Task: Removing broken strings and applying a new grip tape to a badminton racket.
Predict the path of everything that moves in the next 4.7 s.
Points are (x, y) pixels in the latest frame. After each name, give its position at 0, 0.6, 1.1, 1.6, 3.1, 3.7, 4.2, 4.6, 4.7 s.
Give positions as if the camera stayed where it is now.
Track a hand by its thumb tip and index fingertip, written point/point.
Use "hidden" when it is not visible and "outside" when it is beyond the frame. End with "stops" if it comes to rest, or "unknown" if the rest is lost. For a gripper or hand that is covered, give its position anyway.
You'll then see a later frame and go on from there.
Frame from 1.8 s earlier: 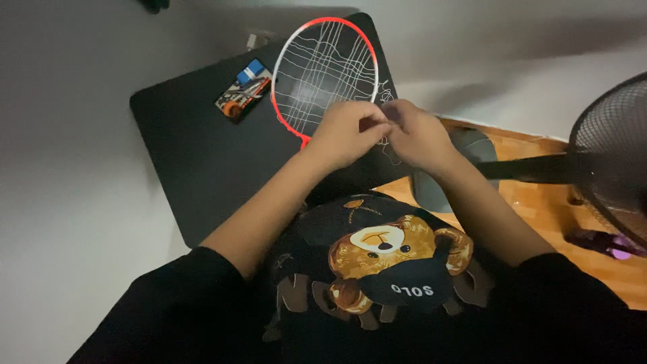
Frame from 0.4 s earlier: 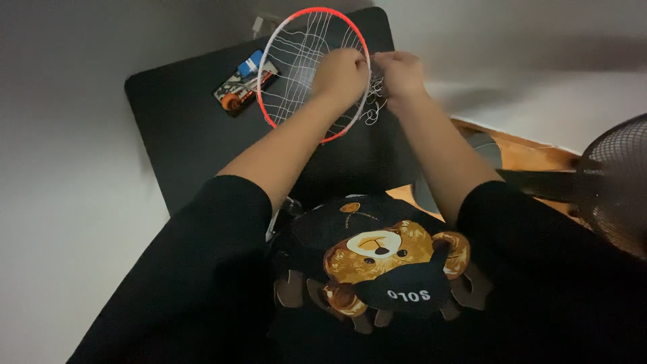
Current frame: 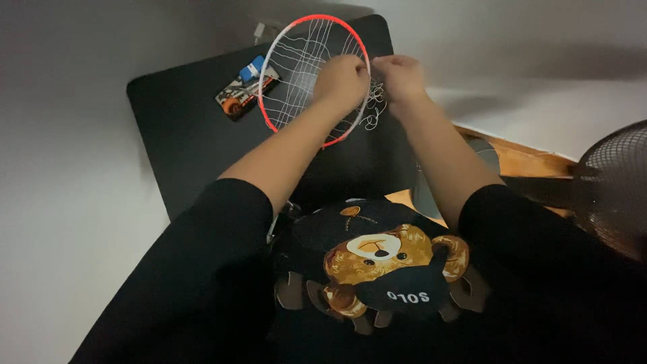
red and white badminton racket: (305, 85) (304, 85) (304, 90) (295, 91) (290, 96) stops
loose white racket string: (375, 101) (375, 104) (370, 110) (366, 101) (268, 50) (270, 49) stops
left hand: (364, 71)/(363, 70) (362, 70)/(361, 70) (363, 68)/(359, 72) (352, 63)/(344, 58) (257, 37)/(253, 24) stops
right hand: (375, 61)/(374, 63) (375, 62)/(373, 67) (370, 68)/(367, 71) (363, 65)/(367, 56) (271, 23)/(274, 21) (268, 24)/(271, 24) (275, 24)/(279, 25) (272, 21)/(278, 18) (275, 24)/(280, 17)

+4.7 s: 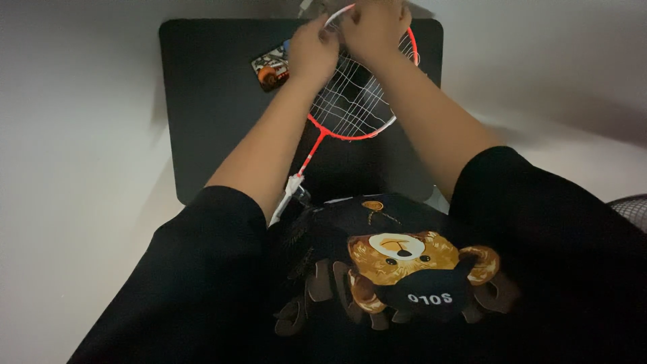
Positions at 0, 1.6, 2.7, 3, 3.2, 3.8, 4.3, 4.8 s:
red and white badminton racket: (349, 93) (350, 101) (368, 91) (368, 91) (368, 91) (368, 91) (368, 91) (374, 82)
loose white racket string: (341, 45) (302, 11) (192, 37) (150, 47) (143, 65) (223, 119) (228, 138) hidden
left hand: (331, 33)/(324, 13) outside unknown
right hand: (349, 21)/(354, 16) (310, 23)/(322, 14) (192, 85)/outside (184, 51)/(198, 55) (175, 92)/(194, 95) (232, 167)/(236, 156) (209, 119)/(192, 39) (378, 8)/(376, 3)

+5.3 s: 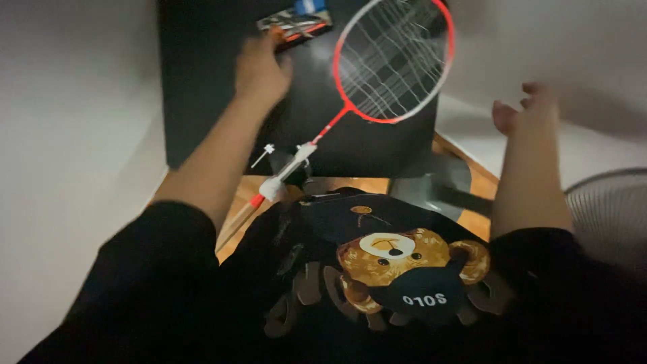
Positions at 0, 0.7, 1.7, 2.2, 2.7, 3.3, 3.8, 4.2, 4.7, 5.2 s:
red and white badminton racket: (386, 71) (386, 71) (396, 80) (400, 83) (416, 89) (419, 111) (411, 107) (402, 104) (407, 105) (408, 106)
orange grip tape roll: (275, 36) hidden hidden hidden (373, 108) hidden hidden hidden (378, 141) (375, 144)
left hand: (288, 63)/(276, 40) (270, 79)/(251, 40) (245, 40)/(249, 41) (280, 60)/(274, 56) (354, 113)/(349, 105) (353, 130)/(354, 133) (366, 137)/(359, 139) (357, 136)/(351, 140) (361, 132)/(358, 139) (364, 131)/(359, 127)
right hand: (523, 87)/(521, 94) (367, 156)/(351, 149) (358, 112)/(348, 117) (362, 116)/(344, 126) (358, 114)/(355, 112) (364, 132)/(360, 147) (359, 141)/(354, 146) (356, 136)/(352, 143) (362, 136)/(357, 140) (361, 136)/(359, 138)

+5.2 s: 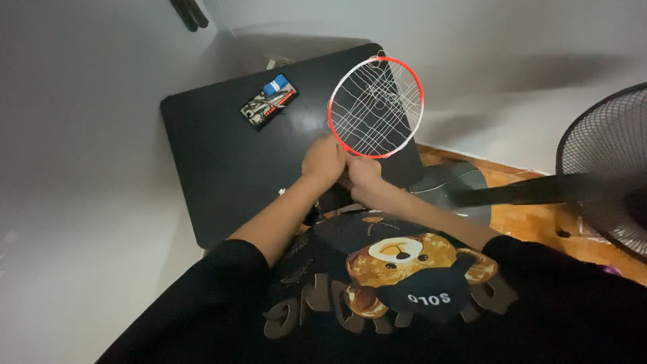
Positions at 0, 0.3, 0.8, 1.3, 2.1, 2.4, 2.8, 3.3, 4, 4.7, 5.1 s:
red and white badminton racket: (370, 115) (373, 117) (390, 115) (389, 114) (374, 119) (388, 127) (305, 180) (339, 171) (343, 169) (324, 160) (326, 160)
orange grip tape roll: (328, 148) (328, 150) (335, 149) (342, 149) (330, 157) (319, 165) (303, 175) (282, 188) (252, 112) (247, 106) (238, 104)
left hand: (340, 148)/(336, 146) (342, 149)/(341, 152) (359, 150)/(360, 152) (357, 151)/(356, 149) (346, 158)/(341, 158) (347, 165)/(342, 165) (357, 179)/(358, 180) (278, 173)/(285, 169) (240, 105)/(241, 103) (236, 94)/(232, 93) (224, 106)/(232, 100)
right hand: (340, 153)/(339, 155) (344, 151)/(342, 157) (363, 151)/(359, 151) (360, 153)/(355, 152) (352, 153)/(350, 161) (325, 149)/(328, 152) (270, 185)/(268, 169) (284, 156)/(285, 160) (299, 141)/(300, 140) (257, 85)/(249, 100) (235, 87)/(236, 97)

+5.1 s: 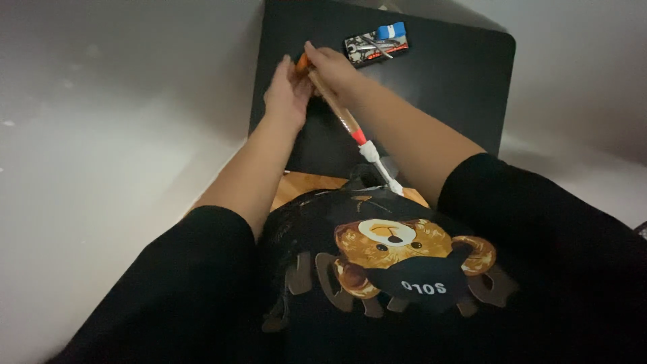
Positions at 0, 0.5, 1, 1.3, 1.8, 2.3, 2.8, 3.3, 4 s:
red and white badminton racket: (366, 148) (367, 153) (367, 157) (364, 157) (365, 159) (362, 160) (361, 160) (362, 159) (363, 165)
orange grip tape roll: (302, 64) (312, 66) (313, 73) (312, 73) (313, 77) (308, 77) (307, 80) (305, 84) (305, 91)
left hand: (289, 60)/(296, 58) (301, 65)/(302, 62) (305, 63)/(309, 66) (303, 66)/(306, 69) (302, 68)/(307, 77) (297, 65)/(302, 75) (297, 75)/(301, 82) (294, 75)/(291, 70) (296, 83)/(303, 87)
right hand: (307, 45)/(302, 56) (317, 51)/(308, 64) (319, 55)/(312, 68) (316, 59)/(310, 73) (317, 66)/(311, 74) (310, 59)/(303, 74) (312, 67)/(305, 78) (308, 68)/(301, 79) (307, 74)/(301, 91)

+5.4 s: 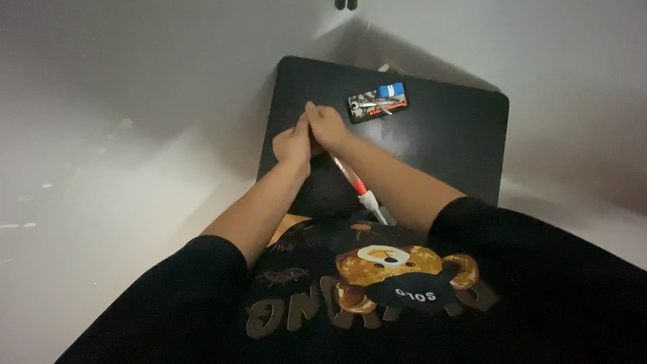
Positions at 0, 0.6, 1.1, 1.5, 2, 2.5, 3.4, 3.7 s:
orange grip tape roll: (310, 133) (307, 128) (307, 130) (317, 116) (307, 121) (307, 128) (305, 131) (304, 134)
left hand: (303, 113)/(312, 133) (298, 120)/(311, 129) (297, 123)/(307, 127) (304, 119)/(306, 114) (300, 113)/(299, 116) (299, 114)/(298, 131) stops
right hand: (307, 106)/(304, 123) (309, 110)/(312, 124) (310, 114)/(310, 125) (317, 117)/(310, 120) (308, 110)/(305, 114) (307, 112)/(311, 124) (306, 117)/(308, 129) (305, 120)/(303, 131)

